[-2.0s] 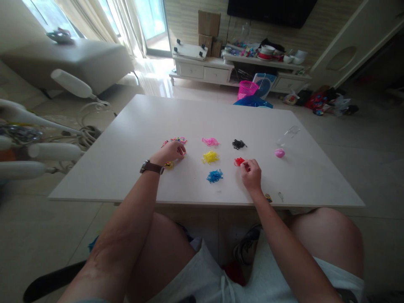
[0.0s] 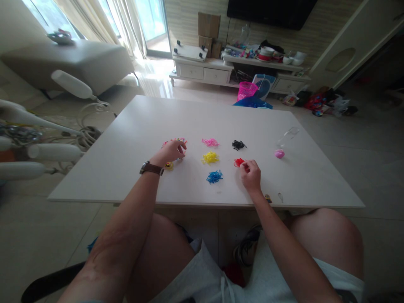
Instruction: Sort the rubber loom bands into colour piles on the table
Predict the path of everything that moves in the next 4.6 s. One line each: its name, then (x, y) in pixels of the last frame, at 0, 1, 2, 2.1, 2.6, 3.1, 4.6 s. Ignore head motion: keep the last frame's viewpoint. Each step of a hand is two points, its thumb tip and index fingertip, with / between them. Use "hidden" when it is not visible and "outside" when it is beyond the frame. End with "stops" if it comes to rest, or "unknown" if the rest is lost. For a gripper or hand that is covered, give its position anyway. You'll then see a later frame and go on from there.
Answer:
red loom band: hidden hidden hidden (187, 155) (187, 156) (200, 159) hidden
left hand: (183, 156)/(185, 152) (183, 157)/(186, 152) (183, 158)/(186, 153) (184, 158)/(186, 153) (183, 158)/(186, 156) (198, 161)/(199, 156) (214, 156)/(210, 156)
right hand: (243, 165)/(241, 168) (243, 165)/(241, 168) (243, 165)/(241, 168) (243, 165)/(241, 168) (243, 165)/(241, 168) (241, 166)/(239, 169) (251, 164)/(249, 164)

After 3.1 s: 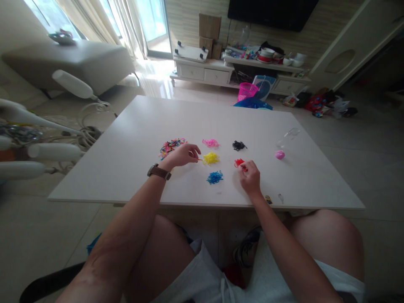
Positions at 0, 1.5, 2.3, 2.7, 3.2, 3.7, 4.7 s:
left hand: (199, 162)/(200, 157) (215, 156)/(211, 157) (208, 154)/(208, 153) (212, 155)/(210, 155) stops
right hand: (241, 167)/(239, 170) (251, 165)/(249, 165) stops

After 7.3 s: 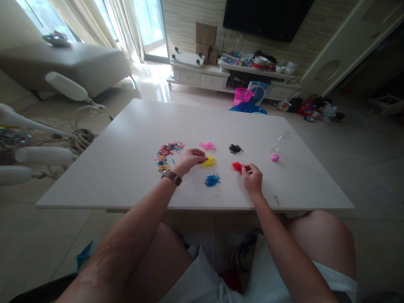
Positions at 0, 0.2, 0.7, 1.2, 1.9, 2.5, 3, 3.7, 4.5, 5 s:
left hand: (210, 159)/(205, 156) (211, 158)/(205, 156) (224, 170)/(219, 166) (225, 173)/(223, 170) (208, 175)/(213, 176) (222, 173)/(224, 171) (223, 177)/(227, 175) (205, 155)/(206, 151) (182, 145)/(184, 142) (168, 150)/(169, 146)
right hand: (244, 168)/(243, 169) (244, 168)/(243, 169) (229, 177)/(226, 175) (227, 177)/(225, 177) (231, 174)/(230, 175) (230, 174)/(228, 175) (231, 173)/(229, 175) stops

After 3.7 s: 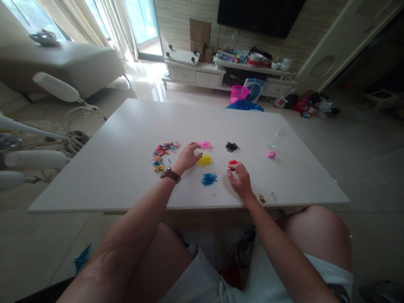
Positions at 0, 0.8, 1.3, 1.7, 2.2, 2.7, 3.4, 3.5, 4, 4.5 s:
left hand: (201, 153)/(203, 149) (178, 144)/(180, 141) (163, 150)/(164, 146) (162, 153)/(164, 147) unknown

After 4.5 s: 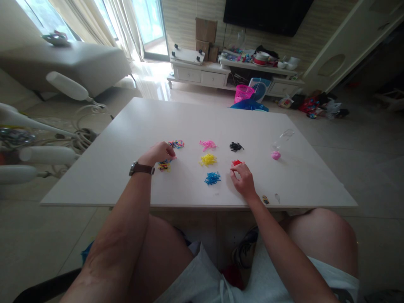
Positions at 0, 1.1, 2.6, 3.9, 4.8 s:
red loom band: (174, 157) (195, 160) hidden hidden hidden
black loom band: hidden (191, 165) (214, 167) (211, 170) (210, 171)
left hand: (173, 159)/(174, 158) (195, 162)/(195, 159) (215, 170)/(214, 166) (214, 168)/(212, 164) (213, 169)/(213, 167)
right hand: (232, 171)/(230, 173) (231, 173)/(229, 173) (223, 184)/(218, 167) (247, 169)/(242, 166) (245, 168)/(241, 167)

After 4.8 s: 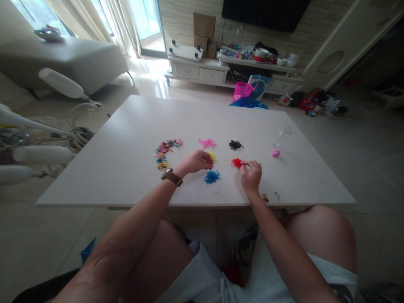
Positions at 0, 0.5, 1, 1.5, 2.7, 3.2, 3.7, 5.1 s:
left hand: (213, 168)/(213, 166) (212, 168)/(211, 166) (210, 168)/(211, 165) (214, 168)/(214, 164) (202, 127)/(200, 129) (186, 112)/(183, 106) unknown
right hand: (245, 167)/(241, 165) (244, 167)/(240, 167) (243, 167)/(239, 167) (224, 181)/(218, 171) (223, 179)/(220, 173) (246, 177)/(240, 177) (260, 179)/(250, 175) (252, 186)/(243, 182)

